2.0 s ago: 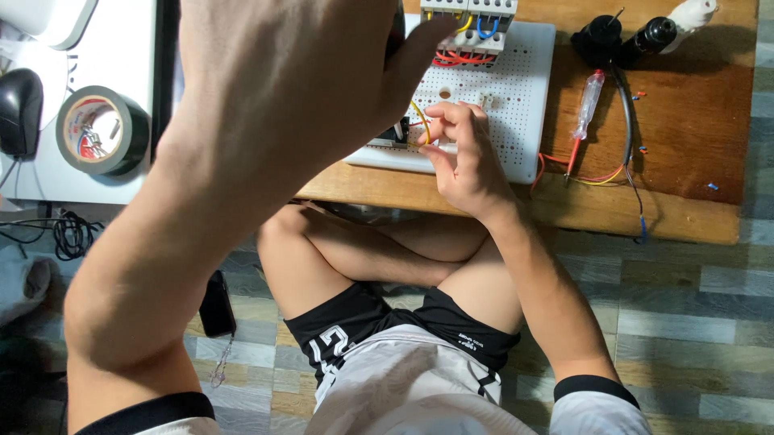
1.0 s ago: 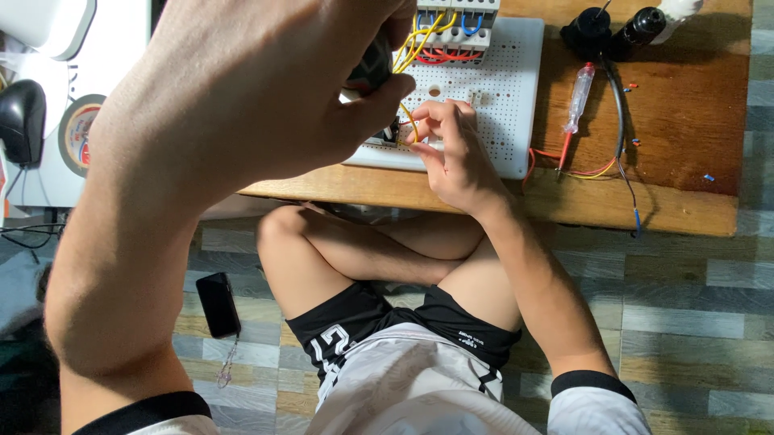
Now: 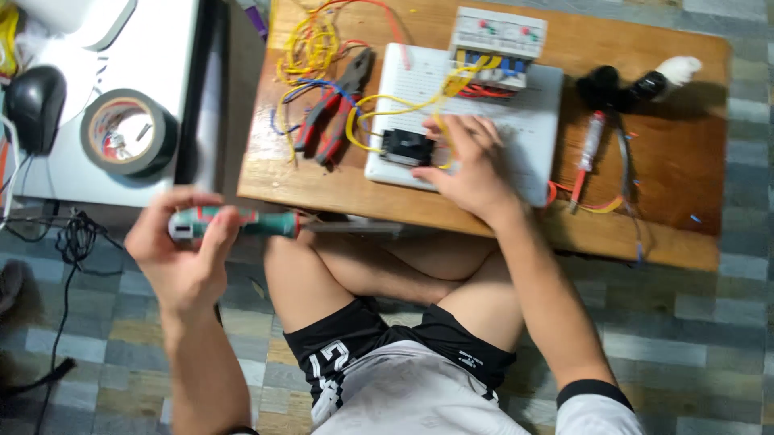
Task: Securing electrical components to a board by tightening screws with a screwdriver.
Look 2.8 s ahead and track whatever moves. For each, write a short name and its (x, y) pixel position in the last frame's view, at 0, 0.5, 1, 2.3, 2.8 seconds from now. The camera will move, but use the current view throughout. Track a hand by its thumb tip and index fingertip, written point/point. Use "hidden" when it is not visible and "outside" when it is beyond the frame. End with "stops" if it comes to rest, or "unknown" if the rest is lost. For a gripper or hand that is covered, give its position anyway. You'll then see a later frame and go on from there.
green-handled screwdriver: (288, 224) (260, 191) (326, 129) (343, 123) (339, 118)
left hand: (233, 211)/(212, 195) (190, 219)/(213, 212) (326, 172)/(294, 154) (349, 172)/(333, 154) (358, 172)/(347, 152)
right hand: (414, 175)/(427, 126) (414, 169)/(421, 126) (429, 192)/(458, 126) (431, 177)/(442, 147) (421, 179)/(438, 150)

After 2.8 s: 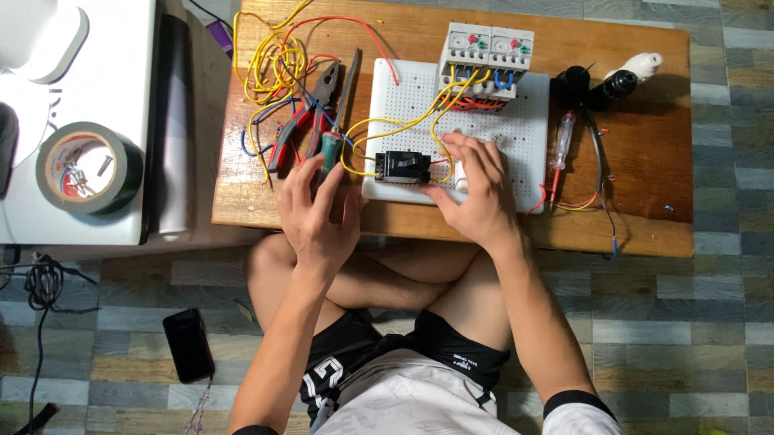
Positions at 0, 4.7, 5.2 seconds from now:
green-handled screwdriver: (335, 128) (344, 110) (344, 110)
tangled bundle of yellow wire: (273, 63) (305, 30) (352, 83)
left hand: (357, 182)/(345, 163) (268, 38)/(270, 37) (287, 101)/(287, 87)

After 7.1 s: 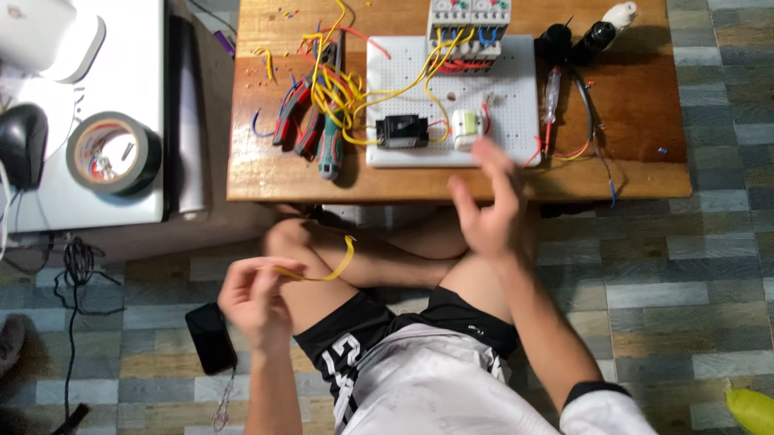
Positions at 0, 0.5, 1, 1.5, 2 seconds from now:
green-handled screwdriver: (333, 115) (333, 115) (333, 115) (333, 115) (330, 93)
short yellow wire piece: (331, 275) (323, 317) (316, 331) (323, 313) (323, 316)
left hand: (266, 266)/(266, 268) (304, 274)/(304, 278) (301, 283)/(302, 284) (306, 267)/(309, 267) (301, 272)/(306, 273)
right hand: (446, 178)/(468, 148) (437, 138)/(469, 109) (445, 143)/(470, 122) (424, 156)/(432, 146) (310, 145)/(313, 139)

